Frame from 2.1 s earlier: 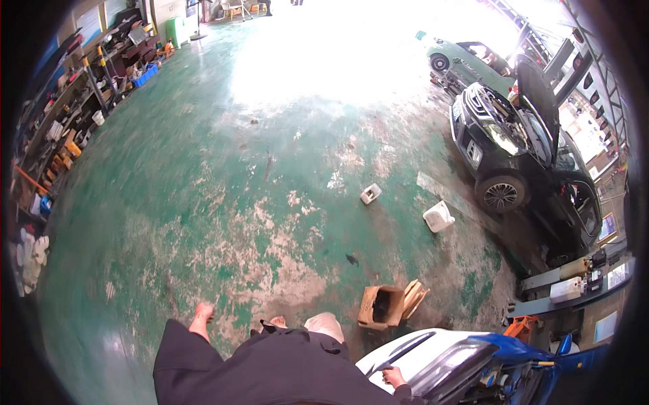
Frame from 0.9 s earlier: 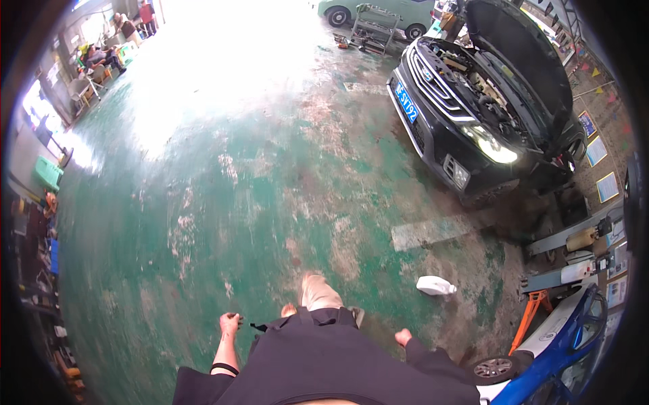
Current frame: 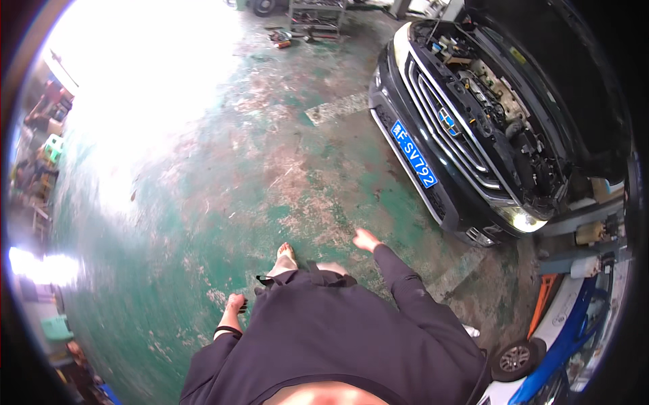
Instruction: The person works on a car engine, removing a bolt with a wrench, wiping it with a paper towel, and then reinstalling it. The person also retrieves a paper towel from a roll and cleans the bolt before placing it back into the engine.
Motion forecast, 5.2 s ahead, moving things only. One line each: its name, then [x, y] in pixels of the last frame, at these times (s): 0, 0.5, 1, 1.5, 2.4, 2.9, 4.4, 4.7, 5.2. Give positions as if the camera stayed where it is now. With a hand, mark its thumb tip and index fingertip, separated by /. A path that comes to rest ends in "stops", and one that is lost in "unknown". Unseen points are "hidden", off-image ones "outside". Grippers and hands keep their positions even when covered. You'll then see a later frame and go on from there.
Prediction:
small dark bolt: [243, 307] [277, 128] [315, 24] [355, 3] outside outside hidden hidden hidden
left hand: [242, 297]/[246, 301] [249, 150]/[247, 153] [313, 22]/[316, 25] outside/[337, 2] outside outside outside stops
right hand: [354, 240]/[356, 239] [385, 162]/[387, 164] outside [388, 9]/[387, 10] outside outside stops

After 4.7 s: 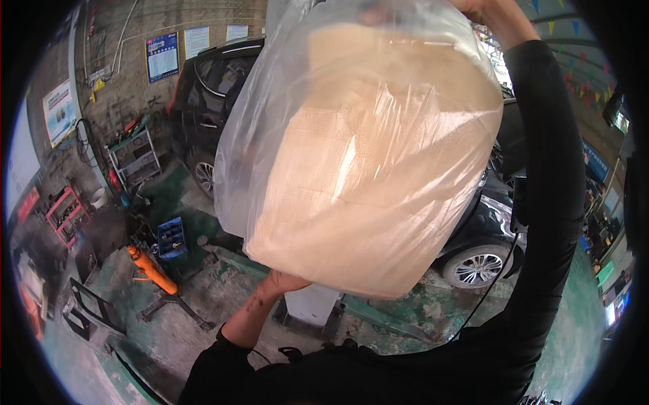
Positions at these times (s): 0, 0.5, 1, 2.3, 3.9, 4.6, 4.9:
beige paper towel: hidden hidden hidden hidden [413, 11] [358, 25] [374, 26]
clear plastic bag of paper towels: [360, 157] [366, 159] [364, 154] [368, 146] stops
left hand: [327, 268]/[329, 239] [330, 271]/[333, 243] [318, 270]/[319, 247] [327, 264]/[328, 237] [344, 269]/[343, 242] [344, 265]/[344, 245] [343, 262]/[342, 245]
right hand: [394, 14]/[391, 16] [412, 5]/[403, 7] [407, 13]/[400, 11] [412, 16]/[404, 8] outside [388, 25]/[380, 15] outside

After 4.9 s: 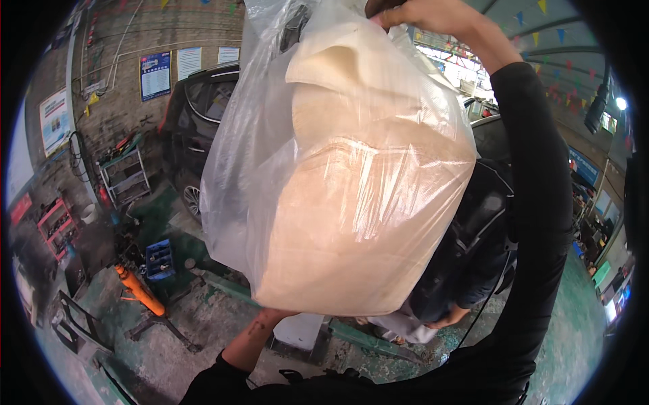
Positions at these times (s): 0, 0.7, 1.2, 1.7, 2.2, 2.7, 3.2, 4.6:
beige paper towel: [340, 56] [411, 317] [436, 391] [494, 362] [534, 365] [521, 366] [519, 356] [528, 355]
silver metal socket: hidden hidden outside [491, 393] hidden hidden hidden hidden
clear plastic bag of paper towels: [340, 172] [293, 170] stops
left hand: [318, 289]/[317, 273] [380, 322]/[378, 328] [426, 385]/[422, 387] [499, 357]/[495, 356] [536, 350]/[534, 358] [517, 364]/[523, 354] [525, 341]/[516, 349] [528, 350]/[526, 348]
right hand: [381, 23]/[373, 17] [431, 324]/[432, 320] [447, 398]/[446, 398] [491, 392]/[494, 389] [525, 372]/[523, 369] [516, 368]/[516, 366] [525, 362]/[525, 359] [542, 356]/[545, 351]

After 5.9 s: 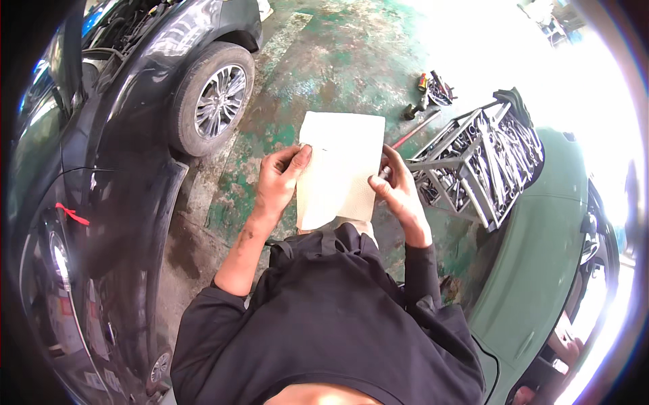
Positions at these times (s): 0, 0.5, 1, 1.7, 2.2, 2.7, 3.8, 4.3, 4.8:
beige paper towel: [340, 167] [410, 81] [419, 62] [381, 31] [391, 19] [403, 17] [419, 15] stops
silver metal socket: [384, 174] hidden hidden [391, 38] [392, 30] [414, 37] [421, 33] stops
left hand: [309, 150]/[314, 159] [396, 97]/[390, 100] [380, 33]/[388, 38] [377, 29]/[371, 23] [385, 32]/[383, 19] [395, 33]/[399, 17] [405, 29]/[405, 18] [405, 31]/[411, 20] [407, 31]/[412, 19]
right hand: [366, 179]/[375, 148] [417, 86]/[408, 85] [432, 65]/[422, 46] [397, 40]/[393, 36] [390, 37]/[396, 24] [406, 44]/[408, 24] [417, 42]/[417, 18] [418, 42]/[421, 19] [419, 44]/[432, 25]

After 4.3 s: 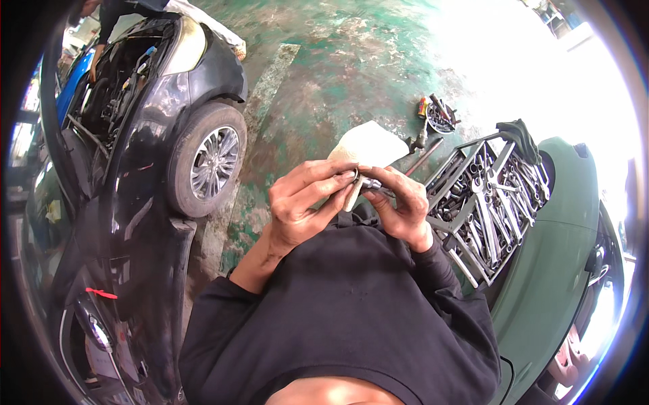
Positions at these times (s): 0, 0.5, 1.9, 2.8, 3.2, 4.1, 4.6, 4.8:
beige paper towel: [367, 152] [367, 145] [348, 174] [353, 195] [340, 228] [339, 252] [358, 253] [392, 252]
silver metal socket: [371, 184] [374, 179] [358, 207] [354, 223] [338, 248] [348, 262] [365, 264] [403, 236]
small dark bolt: [354, 175] [356, 175] [340, 207] [336, 223] hidden hidden hidden hidden
left hand: [344, 184]/[348, 173] [346, 186]/[350, 174] [330, 214]/[338, 196] [330, 227]/[333, 215] [322, 250]/[321, 241] [314, 264]/[320, 262] [334, 261]/[338, 260] [367, 247]/[384, 209]
right hand: [365, 190]/[365, 164] [365, 192]/[385, 158] [360, 213]/[356, 192] [368, 229]/[357, 208] [354, 249]/[342, 235] [350, 273]/[341, 260] [363, 272]/[355, 258] [400, 247]/[385, 229]

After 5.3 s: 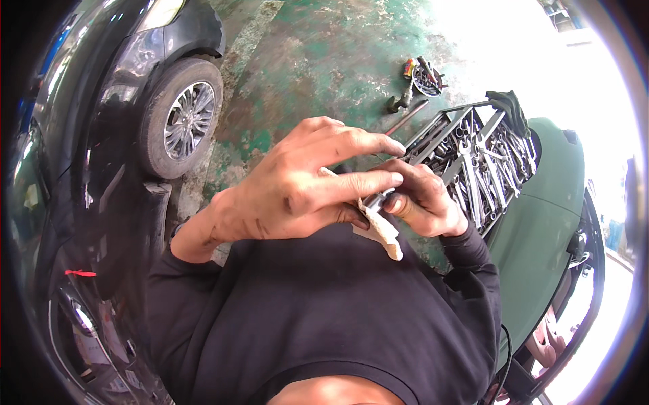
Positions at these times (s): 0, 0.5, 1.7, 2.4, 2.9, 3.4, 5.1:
beige paper towel: [377, 225] [379, 259] [346, 242] [336, 211] [323, 214] [314, 223] [255, 234]
silver metal socket: [379, 198] hidden hidden hidden hidden [315, 205] [263, 217]
left hand: [361, 221]/[391, 181] [349, 235]/[374, 209] [316, 213]/[336, 194] [324, 203]/[333, 176] [314, 209]/[319, 187] [305, 225]/[307, 206] [258, 246]/[244, 208]
right hand: [382, 202]/[366, 186] [368, 227]/[359, 237] [323, 213]/[324, 223] [327, 220]/[334, 172] [318, 221]/[331, 192] [309, 228]/[322, 210] [267, 244]/[253, 212]

